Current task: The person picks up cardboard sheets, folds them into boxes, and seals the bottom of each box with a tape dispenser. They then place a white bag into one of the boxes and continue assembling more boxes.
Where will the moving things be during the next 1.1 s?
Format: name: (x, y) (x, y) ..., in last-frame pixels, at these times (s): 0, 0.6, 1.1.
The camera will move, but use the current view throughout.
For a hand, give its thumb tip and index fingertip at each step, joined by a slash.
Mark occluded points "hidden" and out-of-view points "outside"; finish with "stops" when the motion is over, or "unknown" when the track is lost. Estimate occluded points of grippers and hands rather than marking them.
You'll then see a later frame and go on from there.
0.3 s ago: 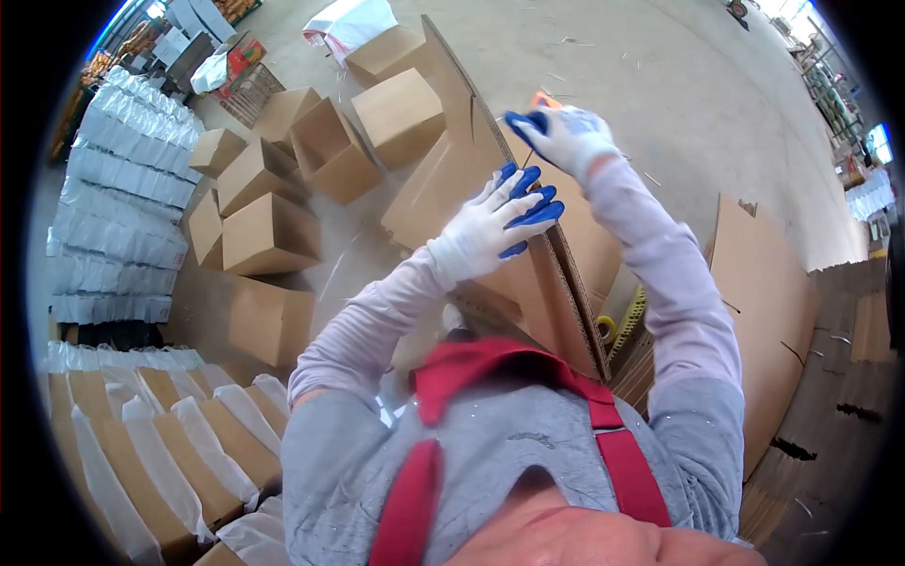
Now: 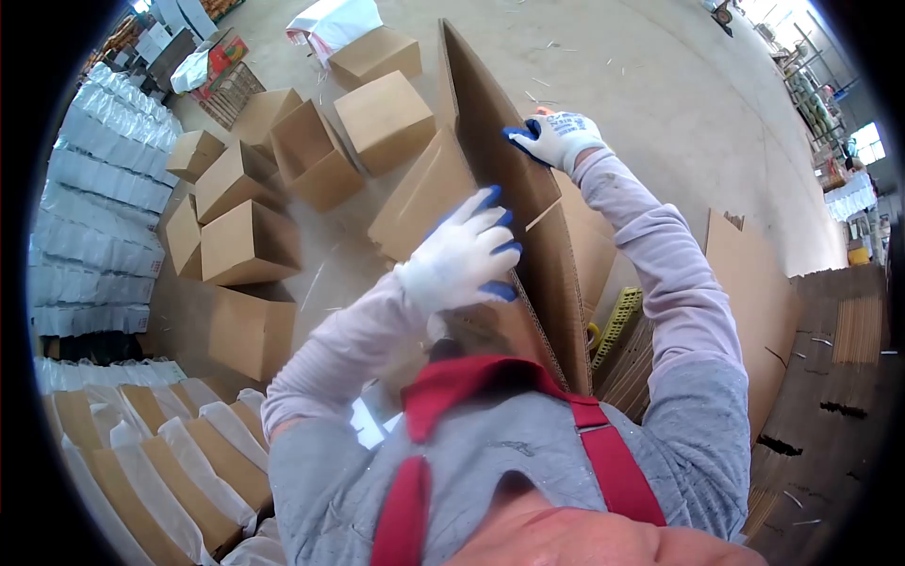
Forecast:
brown cardboard box: (498, 212) (521, 249) (516, 252)
orange tape dispenser: (546, 112) (657, 206) (658, 209)
left hand: (506, 287)/(520, 253) (454, 265)/(465, 234) (535, 312)/(513, 296)
right hand: (503, 129)/(526, 132) (626, 237)/(628, 218) (623, 237)/(624, 220)

